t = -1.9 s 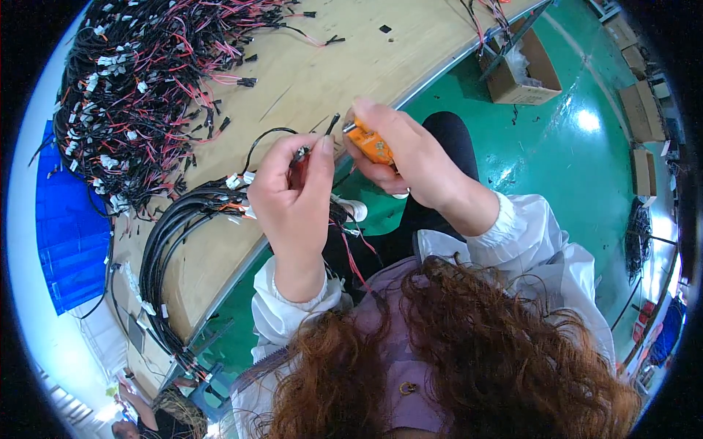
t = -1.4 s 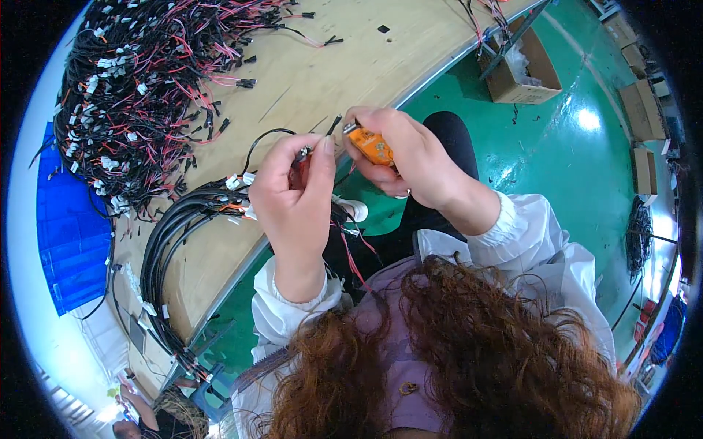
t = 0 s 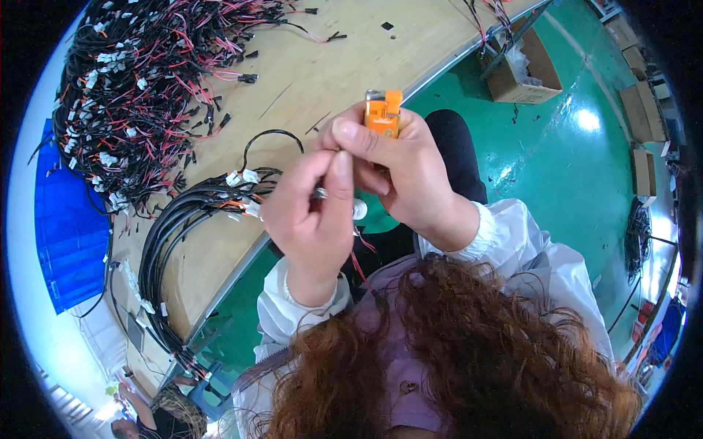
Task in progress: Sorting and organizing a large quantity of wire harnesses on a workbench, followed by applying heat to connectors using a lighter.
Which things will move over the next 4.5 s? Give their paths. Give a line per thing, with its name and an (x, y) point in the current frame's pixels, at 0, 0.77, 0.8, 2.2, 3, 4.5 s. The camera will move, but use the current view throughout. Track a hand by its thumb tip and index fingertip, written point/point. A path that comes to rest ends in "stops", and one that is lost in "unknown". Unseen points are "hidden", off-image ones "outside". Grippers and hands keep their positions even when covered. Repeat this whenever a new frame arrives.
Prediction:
orange lighter: (382, 121) (371, 128) (365, 127) (365, 155) (372, 127) (357, 149)
black wire harness with red leads: (320, 193) (328, 215) (325, 214) (303, 177) (306, 180) (292, 192)
left hand: (337, 158)/(337, 163) (336, 169)/(342, 178) (335, 167)/(341, 176) (328, 158)/(320, 165) (326, 161)/(333, 164) (304, 166)/(308, 167)
right hand: (343, 122)/(334, 139) (338, 132)/(326, 159) (337, 132)/(324, 158) (366, 121)/(350, 162) (342, 130)/(343, 151) (363, 126)/(341, 157)

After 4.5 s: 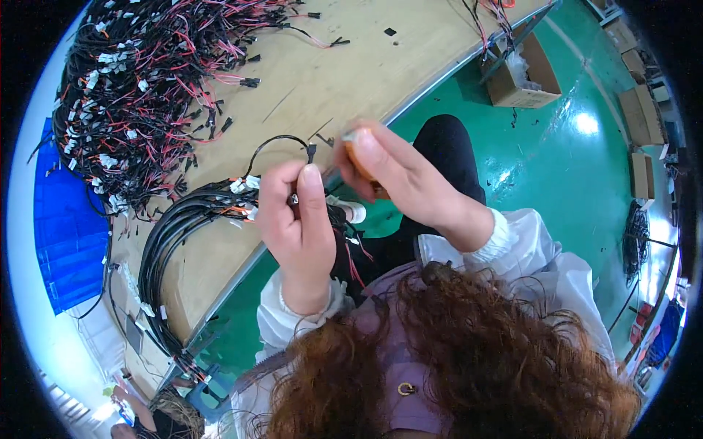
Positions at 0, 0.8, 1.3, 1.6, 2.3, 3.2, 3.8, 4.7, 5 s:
orange lighter: (359, 155) (366, 165) (364, 135) (362, 130) (355, 152) (414, 100) (379, 108) hidden hidden
black wire harness with red leads: (294, 198) (312, 190) (316, 196) (305, 208) (297, 222) (296, 163) (305, 156) (297, 153) (307, 143)
left hand: (306, 171)/(310, 172) (329, 166)/(323, 170) (332, 168)/(336, 172) (327, 174)/(331, 179) (303, 179)/(320, 191) (285, 176)/(297, 183) (294, 167)/(305, 169) (291, 166)/(302, 172) (298, 153)/(306, 167)
right hand: (366, 132)/(343, 163) (367, 133)/(363, 167) (336, 140)/(332, 153) (326, 146)/(333, 157) (321, 161)/(326, 186) (412, 59)/(358, 50) (405, 60)/(347, 73) unknown

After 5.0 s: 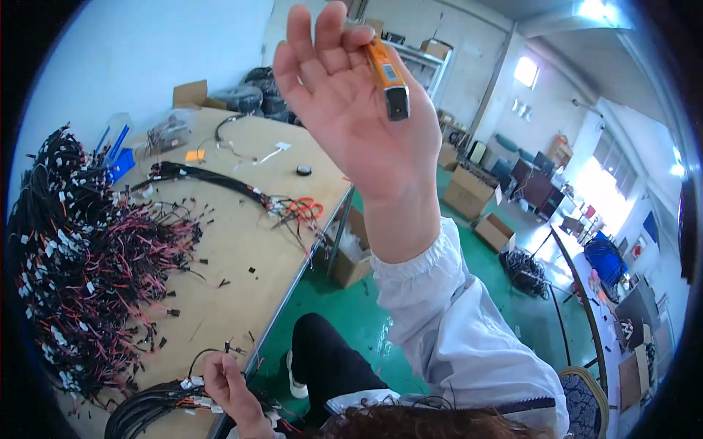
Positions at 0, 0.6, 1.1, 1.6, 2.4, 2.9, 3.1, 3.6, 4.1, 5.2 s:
orange lighter: (388, 79) outside outside outside (443, 148) (330, 255) (305, 332) (275, 351) (275, 347) (271, 333)
black wire harness with red leads: (226, 350) (230, 342) (234, 339) (238, 337) (232, 337) (214, 353) (243, 360) (247, 370) (247, 368) (242, 379)
left hand: (222, 356)/(230, 366) (228, 347)/(234, 357) (231, 346)/(238, 354) (234, 344)/(240, 352) (231, 344)/(237, 353) (216, 357)/(215, 357) (251, 351)/(249, 349) (257, 356)/(253, 356) (256, 355)/(253, 355) (246, 359)/(251, 358)
right hand: (390, 43)/(377, 36) outside unknown

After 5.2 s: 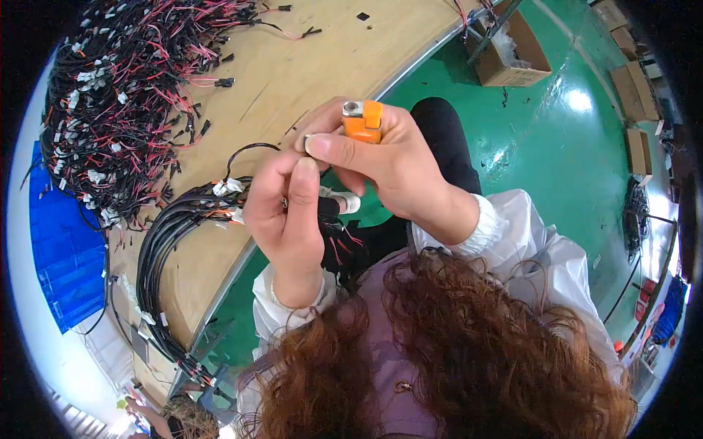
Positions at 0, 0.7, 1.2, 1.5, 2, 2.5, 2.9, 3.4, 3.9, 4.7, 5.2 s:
orange lighter: (362, 123) (341, 134) (362, 137) (324, 143) (357, 100) (361, 137) (351, 138) (347, 136) stops
black wire harness with red leads: (287, 201) (267, 207) (253, 172) (264, 169) (255, 168) (270, 163) stops
left hand: (304, 164)/(315, 161) (284, 170)/(307, 188) (227, 151)/(254, 149) (234, 157)/(259, 138) (276, 154)/(282, 154) (297, 138)/(299, 141) (302, 140)/(301, 141) (302, 140)/(302, 138) (295, 140)/(296, 139) stops
right hand: (313, 140)/(311, 148) (300, 144)/(292, 164) (319, 148)/(309, 144) (285, 164)/(279, 157) (311, 118)/(311, 120) (359, 94)/(349, 148) (351, 105)/(336, 133) (346, 104)/(336, 136) (342, 100)/(335, 138) (345, 103)/(333, 138) (339, 102)/(331, 138)

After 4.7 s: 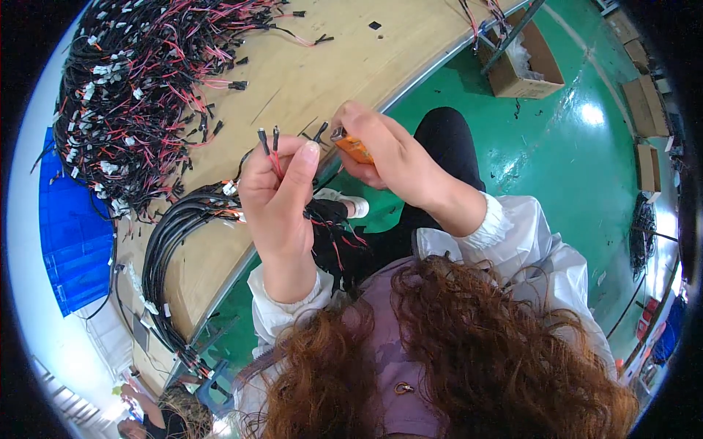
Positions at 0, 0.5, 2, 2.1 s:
orange lighter: (353, 147) (351, 149) (354, 112) (356, 112)
left hand: (303, 146)/(305, 144) (303, 146)/(302, 146) (307, 152)/(315, 163) (309, 152)/(316, 163)
right hand: (351, 113)/(340, 146) (346, 112)/(338, 147) (310, 141)/(321, 146) (313, 140)/(323, 145)

